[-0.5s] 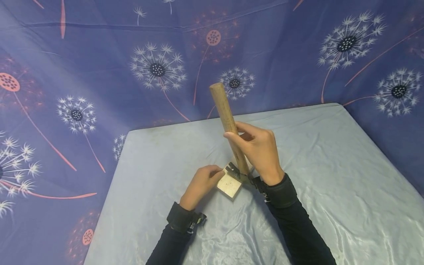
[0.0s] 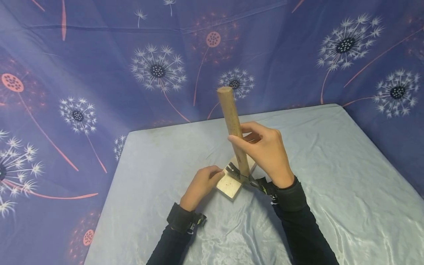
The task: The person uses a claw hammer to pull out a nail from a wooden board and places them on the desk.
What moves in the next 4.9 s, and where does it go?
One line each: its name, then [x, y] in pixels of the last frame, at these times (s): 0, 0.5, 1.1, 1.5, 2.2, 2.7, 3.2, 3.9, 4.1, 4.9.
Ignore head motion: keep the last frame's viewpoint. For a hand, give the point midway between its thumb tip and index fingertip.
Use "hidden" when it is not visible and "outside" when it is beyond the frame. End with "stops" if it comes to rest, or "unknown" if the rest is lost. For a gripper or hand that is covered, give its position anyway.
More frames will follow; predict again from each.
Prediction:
claw hammer with wooden handle: [237, 140] [238, 141] [242, 140] [259, 134] [255, 134] [254, 136] [260, 137] [265, 132] stops
small metal nail: hidden hidden hidden [231, 170] [230, 167] [224, 163] [216, 158] [198, 163] [197, 167] [201, 173]
left hand: [225, 175] [225, 174] [223, 174] [223, 174] [228, 165] [229, 171] [218, 161] [199, 166] [199, 169] [201, 175]
right hand: [234, 135] [237, 137] [241, 136] [260, 130] [257, 132] [256, 135] [262, 129] [268, 127] stops

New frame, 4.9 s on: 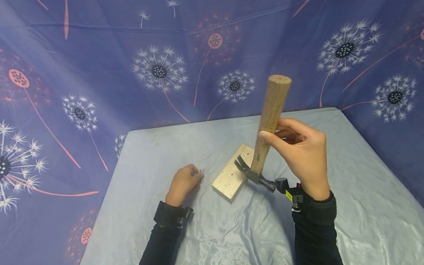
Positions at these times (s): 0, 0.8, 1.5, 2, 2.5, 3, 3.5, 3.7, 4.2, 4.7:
claw hammer with wooden handle: [266, 133] [255, 141] [234, 151] [229, 154] [225, 152] [204, 149] [190, 154] [187, 156] [185, 167] [186, 169]
left hand: [200, 176] [203, 155] [230, 167] [231, 168] [229, 165] [209, 162] [194, 162] [190, 162] [187, 167] [188, 168]
right hand: [268, 129] [258, 138] [237, 149] [230, 152] [242, 142] [275, 136] [286, 132] [286, 133] [294, 137] [287, 145]

